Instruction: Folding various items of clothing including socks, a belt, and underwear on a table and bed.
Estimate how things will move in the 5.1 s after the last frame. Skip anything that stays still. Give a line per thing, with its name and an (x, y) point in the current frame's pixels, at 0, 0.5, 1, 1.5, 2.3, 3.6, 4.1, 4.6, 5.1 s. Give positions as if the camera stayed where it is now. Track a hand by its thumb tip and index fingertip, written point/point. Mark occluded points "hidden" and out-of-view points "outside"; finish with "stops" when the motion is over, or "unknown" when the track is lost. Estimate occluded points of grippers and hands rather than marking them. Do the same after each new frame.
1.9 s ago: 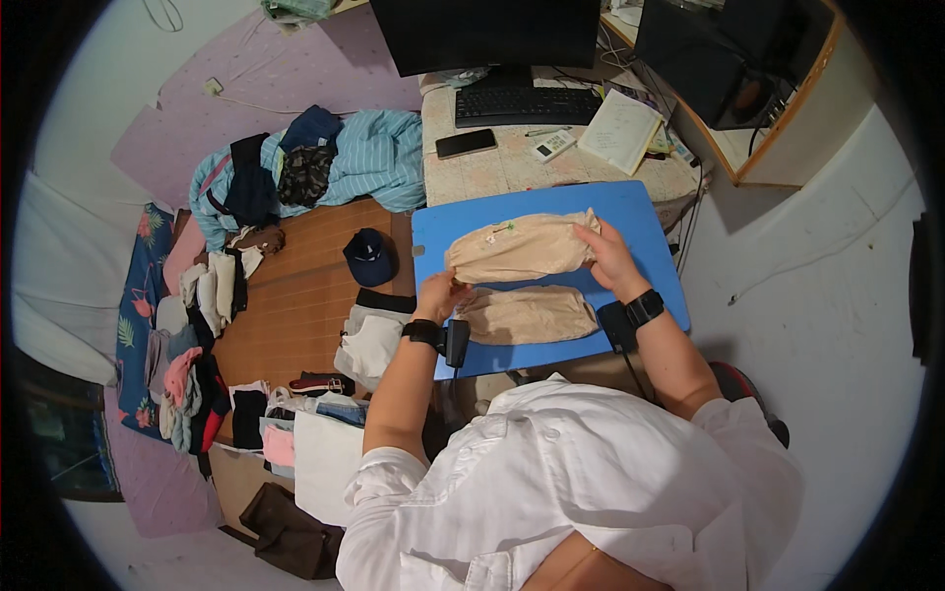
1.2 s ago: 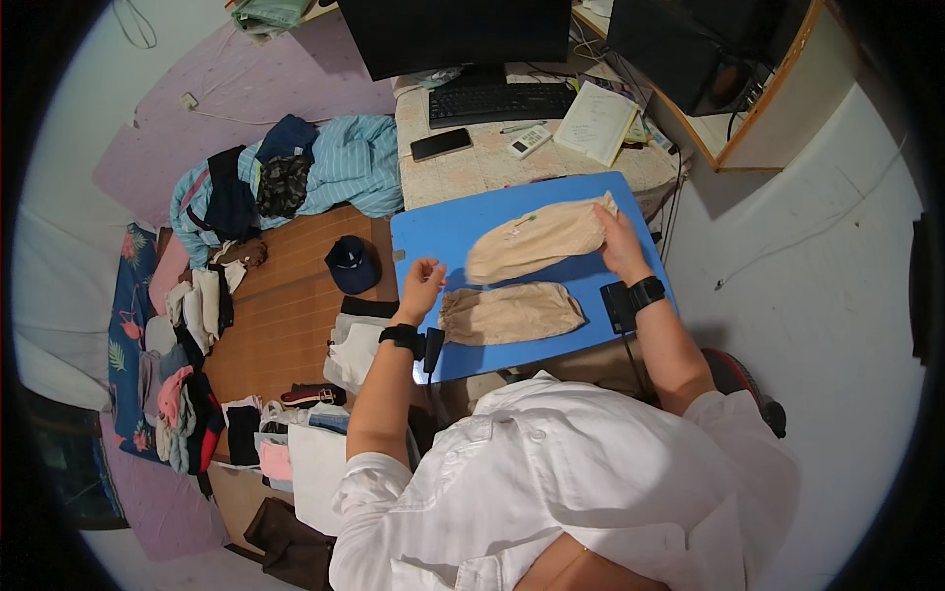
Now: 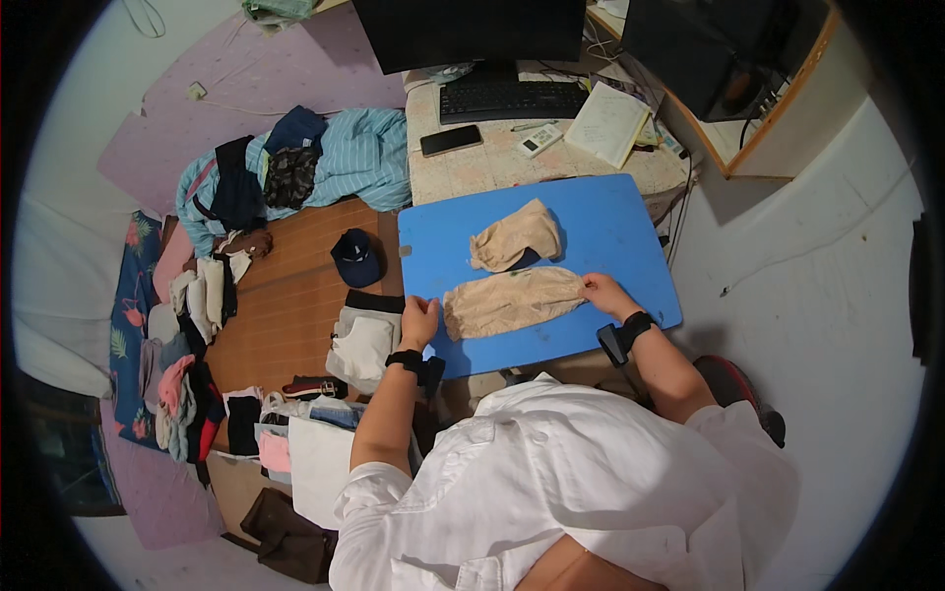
beige sleeve cover with embroidery: (517, 238) (517, 238) (517, 238) (517, 243) (507, 291) (511, 304) (516, 295) (517, 292) (502, 275)
left hand: (437, 298)/(423, 302) (450, 318)/(436, 307) (483, 335)/(481, 300) (485, 300)/(475, 273) (451, 287)/(457, 293) (452, 297)/(444, 289) (499, 341)/(490, 292) (505, 344)/(507, 302) (492, 305)/(485, 275)
right hand: (576, 288)/(579, 291) (560, 286)/(555, 281) (555, 289)/(549, 278) (549, 249)/(547, 233) (546, 257)/(545, 255) (575, 283)/(580, 270) (551, 301)/(546, 274) (564, 282)/(585, 255) (535, 249)/(522, 252)

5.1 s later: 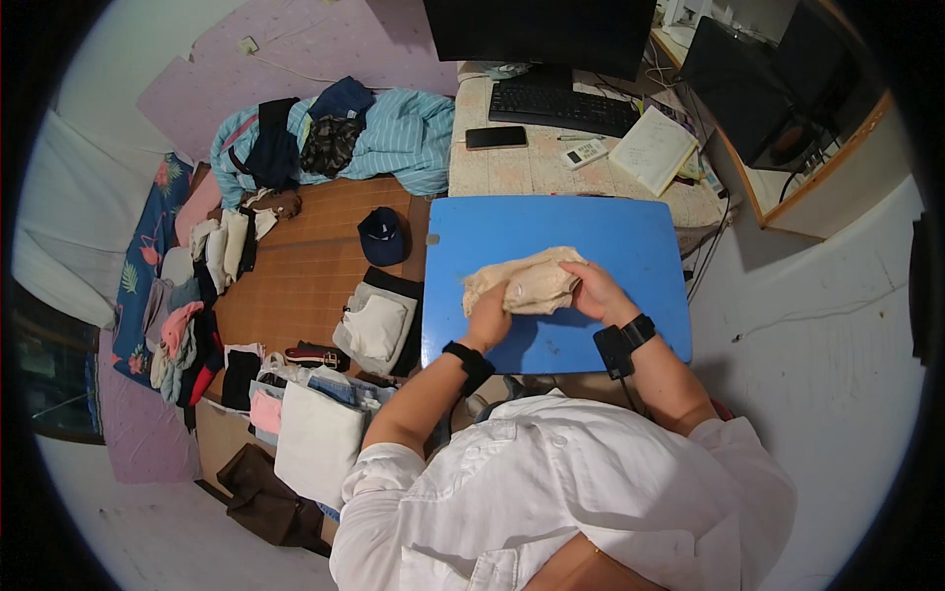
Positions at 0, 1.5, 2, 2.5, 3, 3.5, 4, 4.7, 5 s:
beige sleeve cover with embroidery: (526, 281) (499, 302) (494, 304) (511, 320) (503, 311) (504, 315) (503, 316) (472, 313) (350, 327)
left hand: (510, 308)/(509, 277) (455, 279)/(472, 270) (438, 277)/(466, 276) (466, 299)/(485, 309) (481, 322)/(459, 298) (507, 331)/(497, 298) (513, 337)/(487, 294) (471, 360)/(462, 323) (388, 366)/(355, 338)
right hand: (563, 261)/(550, 262) (543, 265)/(534, 265) (531, 287)/(533, 276) (529, 296)/(529, 288) (531, 310)/(549, 266) (510, 327)/(505, 296) (515, 321)/(512, 289) (480, 329)/(475, 315) (364, 344)/(358, 324)

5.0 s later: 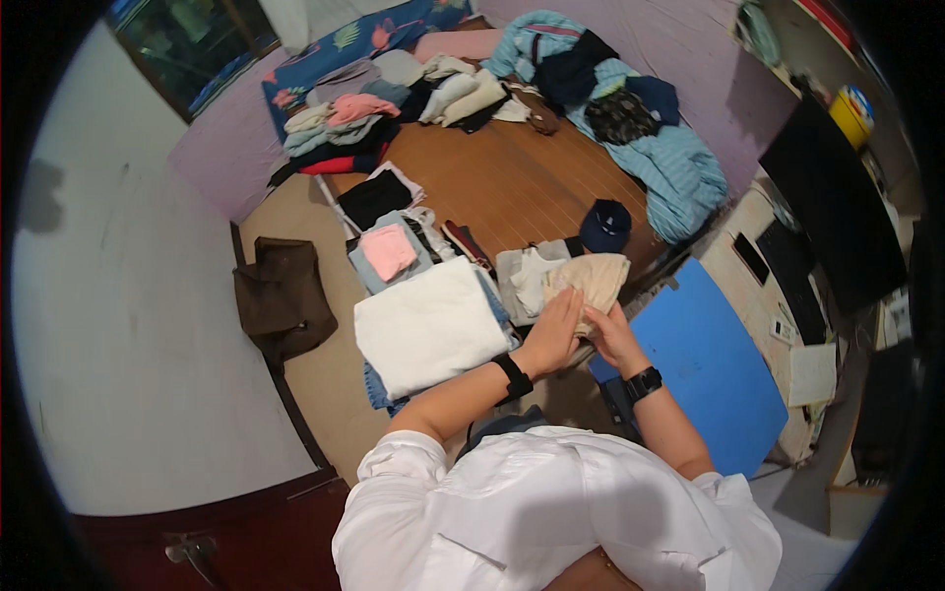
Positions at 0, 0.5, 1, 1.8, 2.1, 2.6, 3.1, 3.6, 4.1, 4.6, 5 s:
beige sleeve cover with embroidery: (589, 284) (422, 231) (384, 236) (388, 266) (392, 244) stops
left hand: (575, 338)/(581, 294) (426, 284)/(405, 256) (380, 266)/(370, 260) (398, 292)/(390, 285) (401, 266)/(393, 263) (387, 274)/(385, 260) (297, 454)/(292, 446) (270, 379)/(270, 372) (250, 285)/(254, 285) (241, 246)/(245, 252) (257, 202)/(261, 207)
right hand: (588, 308)/(589, 286) (434, 240)/(427, 234) (397, 242)/(391, 238) (410, 280)/(395, 270) (406, 263)/(398, 252) (385, 251)/(384, 252) (309, 398)/(314, 396) (304, 333)/(309, 334) (290, 255)/(293, 258) (275, 212)/(276, 215) (299, 183)/(300, 187)

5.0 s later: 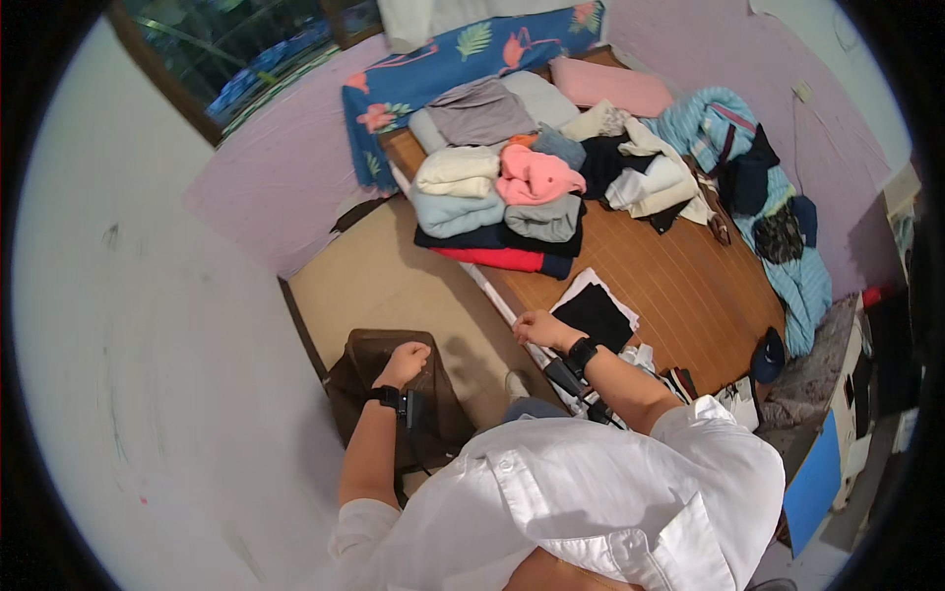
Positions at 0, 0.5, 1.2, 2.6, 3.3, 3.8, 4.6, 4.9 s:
folded black and pale pink clothes: (594, 316) (594, 316) (593, 334) (702, 359) (658, 436) (660, 430) hidden hidden
left hand: (428, 349)/(429, 352) (481, 296)/(482, 301) (549, 333)/(534, 323) (713, 345)/(714, 346) (612, 422)/(611, 407) (630, 411)/(636, 401) (409, 441)/(410, 448) (413, 457)/(414, 458)
right hand: (519, 331)/(517, 335) (568, 357)/(572, 359) (578, 397)/(575, 400) (705, 403)/(708, 402) (631, 484)/(646, 501) (630, 453)/(658, 456) (512, 387)/(517, 383) (473, 380)/(477, 376)

